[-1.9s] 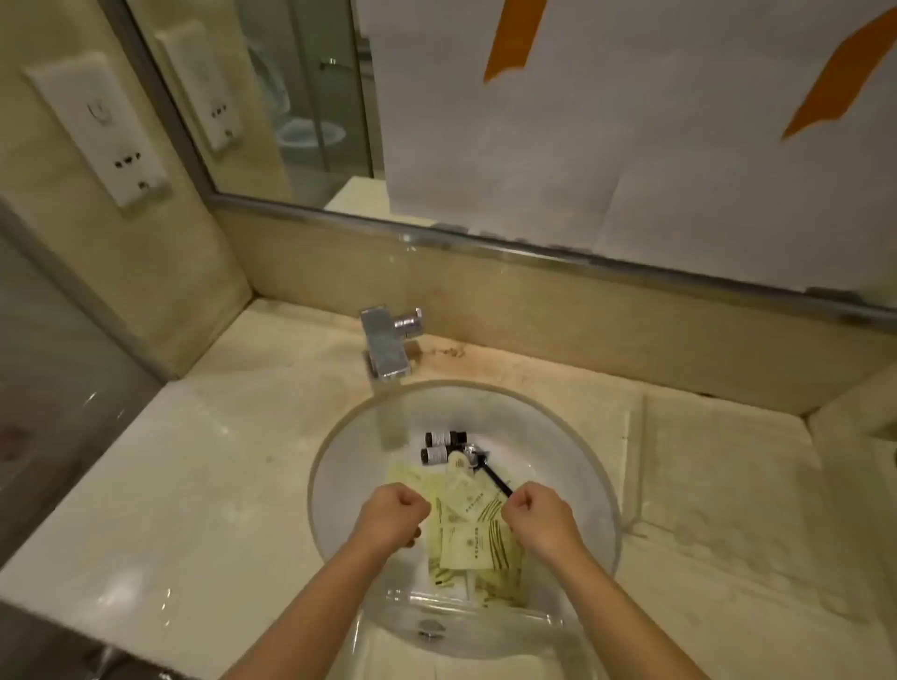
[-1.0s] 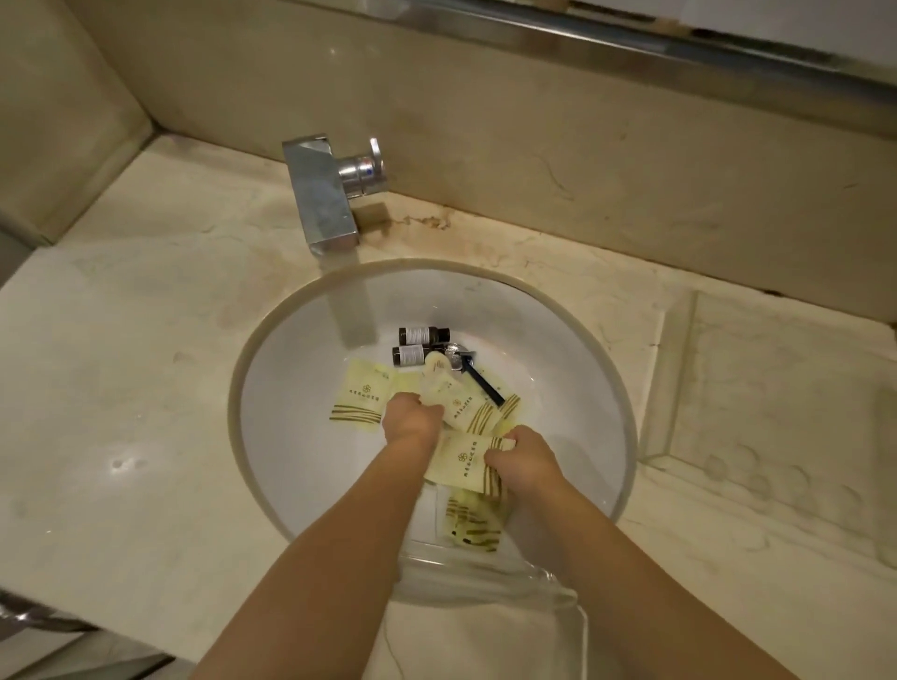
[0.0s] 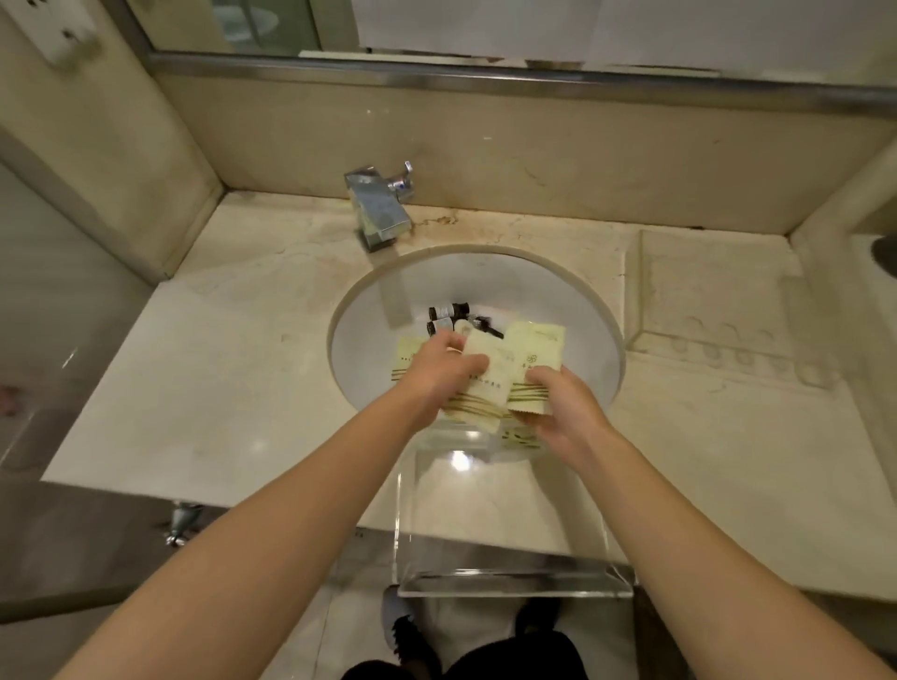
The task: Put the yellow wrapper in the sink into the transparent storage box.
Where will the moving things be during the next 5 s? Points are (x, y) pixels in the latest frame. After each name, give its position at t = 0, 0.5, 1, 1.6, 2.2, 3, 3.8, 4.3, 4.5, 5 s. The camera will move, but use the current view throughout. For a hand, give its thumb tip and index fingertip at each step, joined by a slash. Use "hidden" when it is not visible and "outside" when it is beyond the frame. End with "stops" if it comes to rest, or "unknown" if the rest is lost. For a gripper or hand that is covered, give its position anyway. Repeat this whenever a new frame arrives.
square yellow packet: (484, 376) (459, 506) (462, 538) (467, 542) (458, 548) stops
square yellow packet: (534, 365) (529, 478) (539, 496) (542, 549) (549, 544) stops
square yellow packet: (406, 358) (406, 358) (406, 358) (406, 358) (406, 358) (413, 355) (435, 362) (430, 330) (431, 327) (436, 390)
square yellow packet: hidden hidden hidden hidden hidden (514, 348) (518, 324) (487, 304) (482, 304) (518, 354)
left hand: (485, 361)/(474, 351) (471, 487)/(482, 474) (470, 520)/(486, 483) (456, 543)/(473, 503) (465, 450)/(462, 434) (419, 371)/(413, 360) (420, 358)/(429, 349) (420, 321)/(421, 315) (425, 318)/(428, 311) (424, 369)/(439, 367)
right hand: (525, 378)/(516, 362) (545, 476)/(552, 413) (558, 532)/(590, 489) (517, 534)/(521, 503) (504, 458)/(510, 463) (514, 364)/(514, 357) (515, 343)/(534, 318) (486, 300)/(476, 302) (476, 306)/(476, 292) (525, 351)/(536, 324)

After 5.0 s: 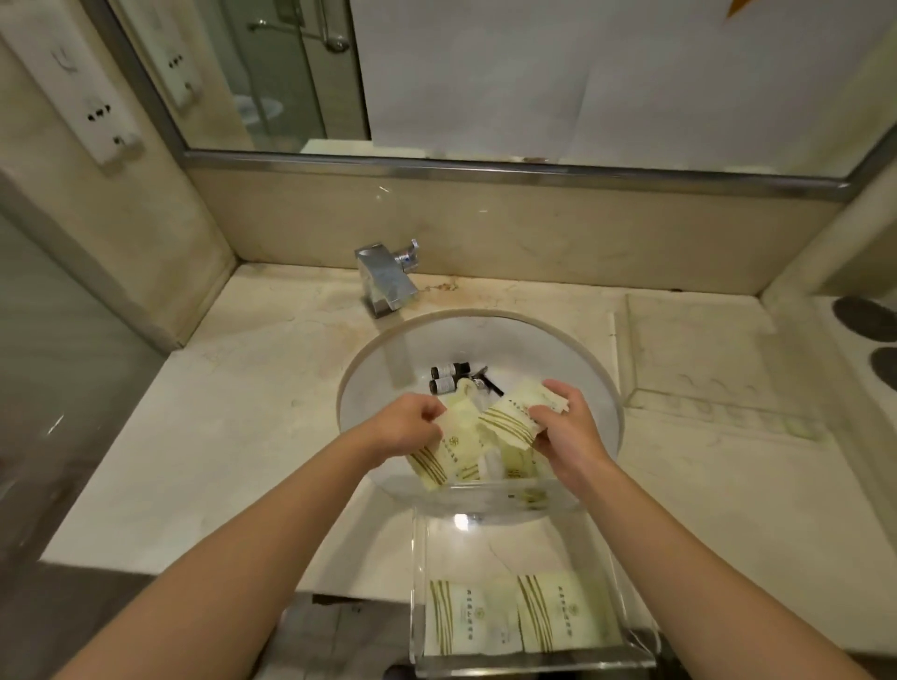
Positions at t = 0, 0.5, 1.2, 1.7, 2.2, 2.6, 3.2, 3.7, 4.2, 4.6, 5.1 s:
square yellow packet: (446, 451) (475, 589) (479, 613) (474, 623) stops
square yellow packet: (523, 414) (556, 565) (566, 617) stops
long yellow packet: (523, 470) (523, 470) (523, 470) (523, 470) (523, 470) (523, 470) (522, 450) (511, 413) (509, 445) (504, 489) (515, 512)
left hand: (435, 432)/(450, 430) (470, 563)/(484, 557) (477, 614)/(483, 571) (484, 600)/(485, 579) (515, 486)/(511, 487) (498, 443)/(499, 447) (519, 459)/(516, 448) (513, 433)/(503, 421) (486, 460)/(501, 436) (479, 500)/(491, 474) (472, 516)/(485, 530)
right hand: (531, 412)/(539, 385) (566, 563)/(562, 533) (549, 603)/(543, 573) (550, 595)/(525, 575) (545, 472)/(551, 481) (538, 452)/(536, 456) (511, 448)/(516, 449) (521, 443)/(525, 426) (545, 428)/(558, 383) (544, 474)/(546, 450) (564, 495)/(572, 488)

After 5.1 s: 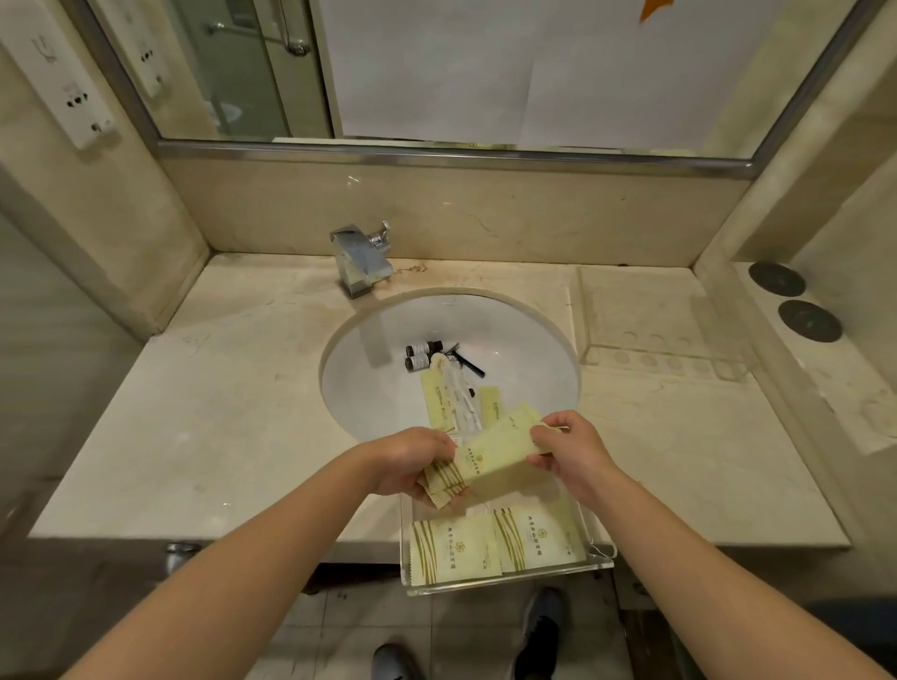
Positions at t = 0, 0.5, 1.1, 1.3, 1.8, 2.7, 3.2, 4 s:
long yellow packet: (489, 451) (500, 485) (479, 501) stops
long yellow packet: hidden (469, 445) (480, 458) (485, 457) (477, 469) stops
long yellow packet: (436, 400) (436, 400) (436, 400) (436, 400) (436, 400) (436, 400) (439, 401) (444, 378)
long yellow packet: (489, 405) (489, 405) (489, 405) (489, 405) (489, 405) (489, 405) (494, 406) (477, 363)
left hand: (451, 455)/(463, 466) (419, 475)/(440, 458) (426, 462)/(440, 455) (439, 464)/(449, 450) (431, 464)/(420, 450) (449, 401)/(445, 406) (462, 412)/(453, 423) (433, 395)/(438, 386)
right hand: (531, 434)/(538, 428) (546, 465)/(543, 453) (523, 458)/(537, 443) (534, 453)/(537, 457) (526, 461)/(537, 452) (507, 416)/(505, 420) (491, 418)/(486, 424) (495, 381)/(487, 376)

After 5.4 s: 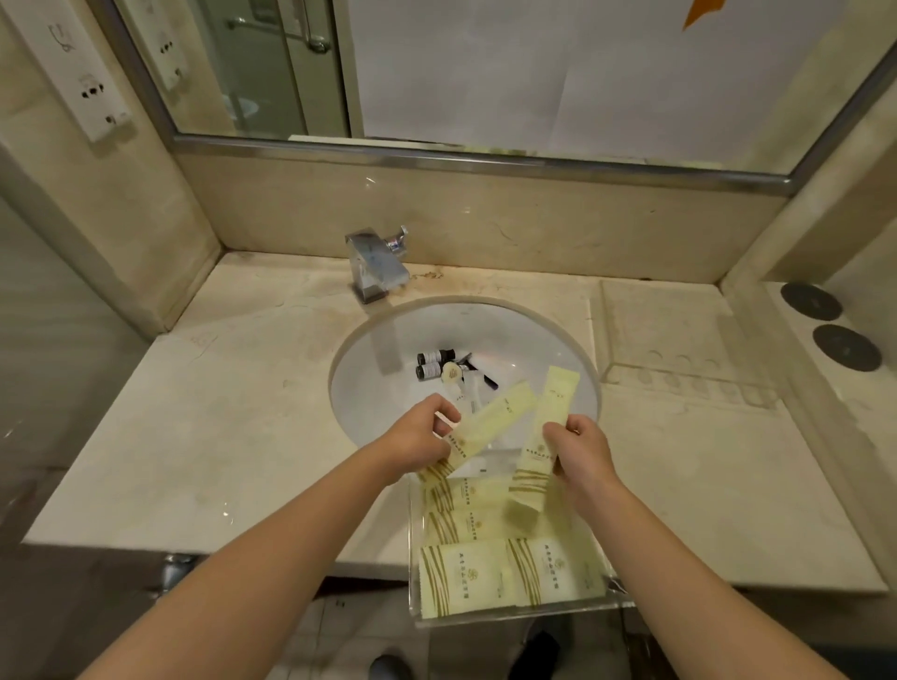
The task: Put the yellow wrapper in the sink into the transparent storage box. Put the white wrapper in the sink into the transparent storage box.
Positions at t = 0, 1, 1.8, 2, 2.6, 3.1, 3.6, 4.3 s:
long yellow packet: (481, 428) (482, 443) (508, 495) (505, 494) (493, 493) stops
long yellow packet: (544, 436) (492, 503) (495, 528) stops
white toothbrush packet: (474, 394) (474, 394) (474, 394) (474, 394) (474, 394) (474, 394) (484, 395) (484, 369)
left hand: (440, 450)/(458, 425) (431, 459)/(456, 448) (454, 480)/(484, 472) (452, 474)/(473, 468) (478, 432)/(457, 441) (488, 413)/(481, 419) (484, 427)/(498, 429) (471, 412)/(469, 396)
right hand: (546, 435)/(548, 431) (555, 500)/(550, 493) (552, 491)/(552, 481) (550, 481)/(548, 469) (540, 433)/(542, 432) (502, 413)/(502, 415) (493, 429)/(493, 429) (485, 403)/(487, 401)

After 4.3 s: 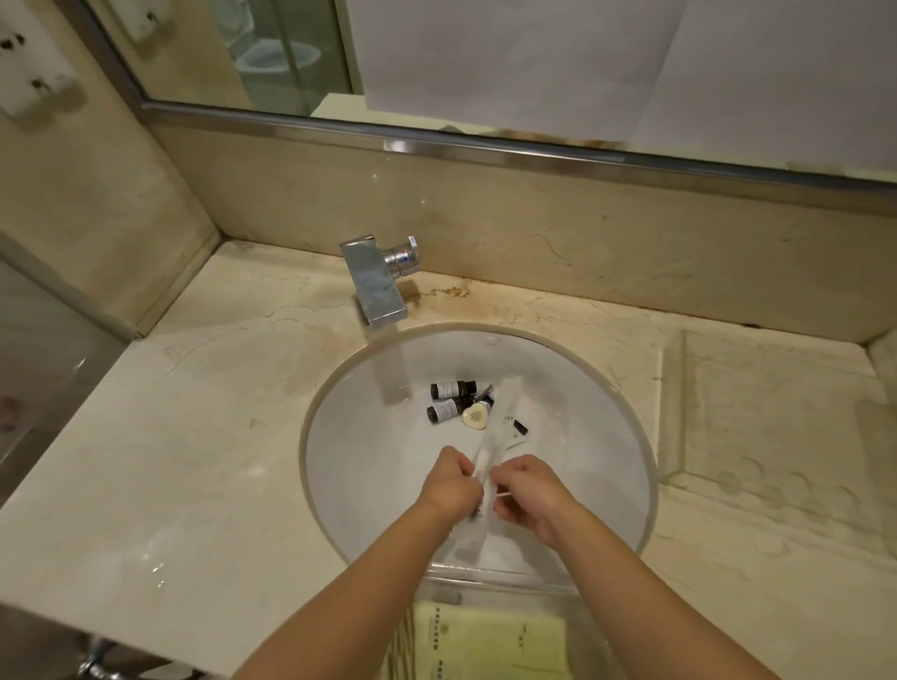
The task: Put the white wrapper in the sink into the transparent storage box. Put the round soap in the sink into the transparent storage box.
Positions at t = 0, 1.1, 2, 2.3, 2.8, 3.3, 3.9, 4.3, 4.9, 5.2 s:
white toothbrush packet: (496, 446) (589, 516) (485, 655) outside stops
white toothbrush packet: (479, 470) (494, 454) (459, 544) (483, 598) (502, 649) (489, 649) (477, 644) stops
left hand: (474, 492)/(473, 472) (476, 576)/(465, 532) (403, 605)/(393, 596) (418, 660)/(426, 617) (417, 678)/(429, 647) (409, 644)/(418, 637) (431, 537)/(421, 540) (434, 488)/(431, 490) (470, 494)/(479, 474) (446, 496)/(468, 486)
right hand: (494, 482)/(496, 485) (540, 513)/(536, 514) (615, 638)/(612, 648) (602, 588)/(609, 560) (598, 653)/(600, 675) (572, 653)/(567, 622) (568, 580)/(562, 569) (516, 504)/(513, 495) (498, 471)/(495, 446) (479, 441)/(468, 415)

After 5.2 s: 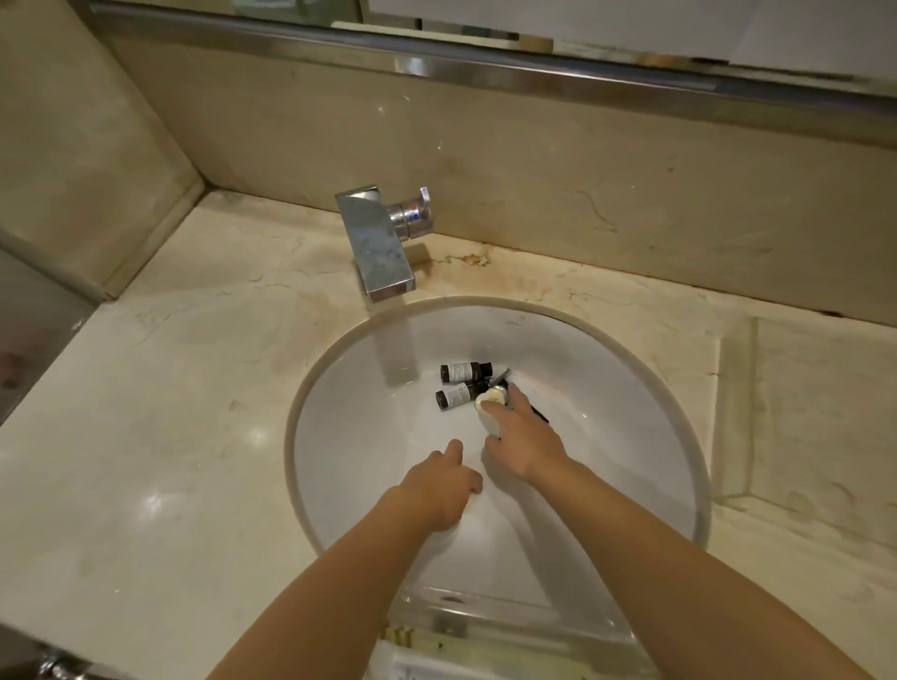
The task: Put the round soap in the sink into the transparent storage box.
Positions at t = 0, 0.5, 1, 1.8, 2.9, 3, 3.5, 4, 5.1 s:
round soap: (465, 488) (462, 492) (442, 452) (422, 598) outside outside outside outside outside
round soap: (489, 402) (481, 427) (469, 449) (481, 569) outside outside outside outside outside
left hand: (453, 493)/(478, 482) (460, 499)/(460, 486) (446, 465)/(451, 439) (405, 618)/(439, 581) outside outside outside outside (390, 538)/(380, 537)
right hand: (493, 434)/(482, 403) (496, 435)/(487, 409) (467, 439)/(461, 441) (467, 581)/(452, 570) outside outside outside outside (500, 574)/(495, 588)

